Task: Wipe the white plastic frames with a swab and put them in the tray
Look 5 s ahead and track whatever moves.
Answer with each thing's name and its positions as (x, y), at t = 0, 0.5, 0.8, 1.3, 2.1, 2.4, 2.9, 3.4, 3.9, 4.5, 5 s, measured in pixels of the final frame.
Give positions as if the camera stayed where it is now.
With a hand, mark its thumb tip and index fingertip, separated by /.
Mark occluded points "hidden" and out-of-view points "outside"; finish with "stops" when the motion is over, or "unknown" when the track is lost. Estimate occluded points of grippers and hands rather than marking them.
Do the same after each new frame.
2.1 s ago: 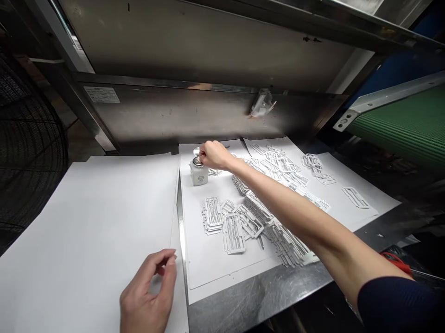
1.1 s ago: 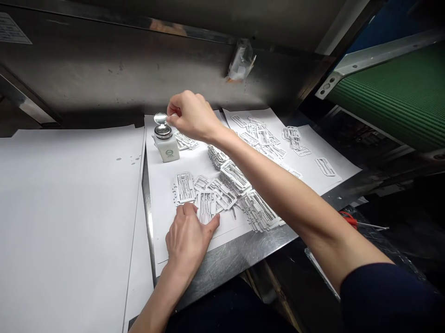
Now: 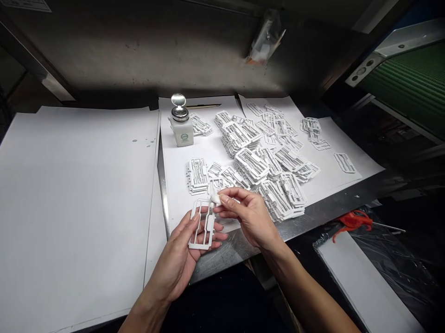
white cotton swab: (216, 198) hidden hidden hidden (223, 211) (209, 226) (191, 236) (191, 237) (202, 244) (200, 251) (217, 217)
white plastic frame: (202, 225) (199, 235) (198, 237) (198, 235) (177, 217) (178, 215) (182, 215) (183, 215) (185, 215) (184, 224) (173, 233)
left hand: (200, 216)/(209, 209) (198, 221)/(206, 221) (200, 223)/(205, 243) (201, 225)/(205, 245) (170, 211)/(184, 199) (169, 212)/(180, 197) (172, 213)/(182, 197) (172, 213)/(181, 197) (174, 212)/(185, 197) (189, 210)/(182, 194) (170, 209)/(195, 207)
right hand: (222, 197)/(219, 196) (218, 210)/(212, 210) (213, 215)/(217, 217) (214, 216)/(221, 219) (227, 213)/(220, 208) (213, 229)/(209, 221) (195, 240)/(187, 232) (193, 241)/(184, 236) (201, 239)/(199, 240) (200, 250)/(200, 257) (219, 218)/(216, 209)

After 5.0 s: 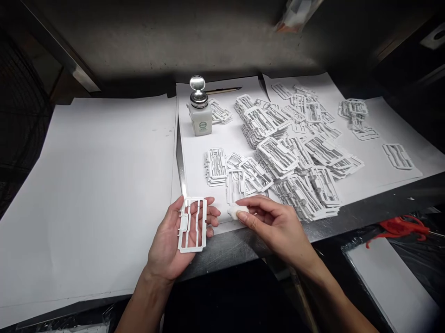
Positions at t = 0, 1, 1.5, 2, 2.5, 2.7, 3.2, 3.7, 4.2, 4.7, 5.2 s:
white cotton swab: (237, 212) (234, 227) (247, 217) (247, 245) (244, 246) (244, 249) (229, 203) (245, 184) (239, 204) (233, 237) (238, 232)
white plastic frame: (192, 224) (193, 214) (204, 205) (200, 213) (199, 216) (200, 217) (199, 215) (196, 212) (191, 208) (187, 206) (184, 206)
white plastic frame: (236, 187) (236, 187) (239, 190) (234, 212) (230, 213) (230, 216) (229, 225) (226, 219) (222, 212) (219, 206) (218, 205)
left hand: (189, 200)/(214, 200) (195, 191)/(205, 189) (225, 196)/(217, 188) (223, 207)/(212, 192) (220, 207)/(211, 194) (221, 209)/(214, 197) (222, 216)/(214, 203) (221, 214)/(211, 200) (217, 207)/(206, 193) (214, 204)/(203, 190) (212, 203)/(200, 188)
right hand: (239, 214)/(236, 204) (237, 223)/(232, 224) (246, 203)/(248, 211) (246, 228)/(246, 237) (242, 229)/(242, 238) (243, 230)/(243, 242) (233, 201)/(230, 195) (247, 185)/(243, 182) (243, 206)/(236, 202) (235, 235)/(230, 232) (241, 225)/(239, 229)

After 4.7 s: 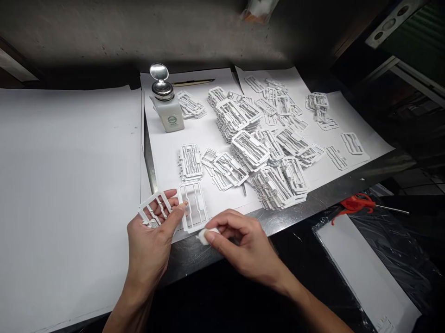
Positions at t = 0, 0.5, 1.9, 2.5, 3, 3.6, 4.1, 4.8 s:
white cotton swab: (206, 237) (213, 231) (203, 218) (191, 237) (233, 205) (225, 186) (220, 186) (226, 194)
white plastic frame: (155, 211) (151, 211) (173, 221) (165, 219) (176, 213) (182, 202) (205, 157) (209, 151)
white plastic frame: (193, 206) (191, 205) (173, 220) (167, 219) (178, 212) (185, 201) (206, 156) (211, 150)
white plastic frame: (231, 169) (231, 169) (231, 169) (231, 169) (231, 169) (231, 169) (231, 169) (231, 159)
left hand: (185, 205)/(174, 191) (183, 204)/(170, 190) (164, 210)/(186, 191) (157, 205)/(172, 189) (189, 206)/(184, 191) (206, 195)/(198, 183) (221, 162)/(214, 162) (228, 156)/(219, 155)
right hand: (208, 235)/(204, 232) (215, 222)/(214, 227) (207, 219)/(202, 211) (198, 234)/(189, 234) (237, 191)/(236, 189) (230, 172)/(229, 185) (225, 171)/(223, 185) (233, 183)/(236, 167)

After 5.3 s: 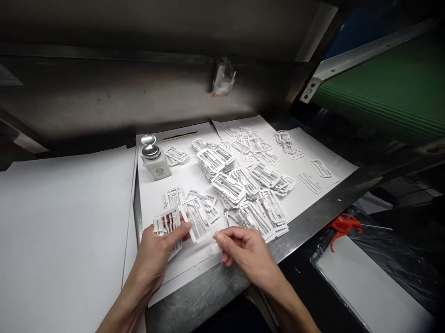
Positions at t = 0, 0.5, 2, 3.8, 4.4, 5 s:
white cotton swab: (216, 248) (204, 226) (177, 273) hidden (177, 275) (174, 292)
white plastic frame: (168, 227) (153, 272) (146, 262) (123, 306) (136, 277) (140, 274)
white plastic frame: (168, 227) (153, 272) (146, 262) hidden hidden hidden
white plastic frame: (197, 220) (188, 260) (168, 268) hidden (144, 272) (146, 269)
left hand: (191, 222)/(187, 219) (178, 264)/(177, 251) (168, 253)/(167, 247) (114, 273)/(140, 263) (135, 250)/(151, 243) (137, 248)/(153, 241)
right hand: (215, 235)/(211, 243) (198, 226)/(195, 220) (182, 277)/(182, 284) (138, 293)/(130, 292) (181, 278)/(173, 275) (178, 289)/(172, 289)

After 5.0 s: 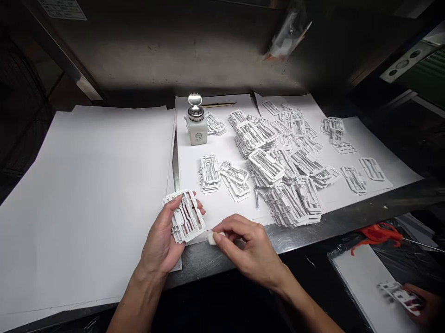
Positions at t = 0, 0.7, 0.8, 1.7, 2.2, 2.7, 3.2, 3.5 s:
white cotton swab: (213, 239) (250, 187) (249, 191) (238, 239) (231, 193) (235, 224) (234, 235) (229, 240)
white plastic frame: (234, 172) (234, 172) (234, 172) (218, 216) (219, 225) (215, 223) (216, 223) (215, 218)
left hand: (182, 197)/(194, 195) (192, 207)/(194, 195) (193, 207)/(196, 196) (209, 211)/(206, 199) (211, 219)/(207, 205) (209, 215)/(205, 203) (210, 215)/(205, 204) (209, 212)/(202, 202)
right hand: (217, 237)/(210, 236) (245, 188)/(244, 189) (243, 184)/(243, 178) (235, 223)/(233, 204) (228, 197)/(224, 190) (237, 227)/(232, 220) (237, 239)/(232, 232) (233, 244)/(227, 237)

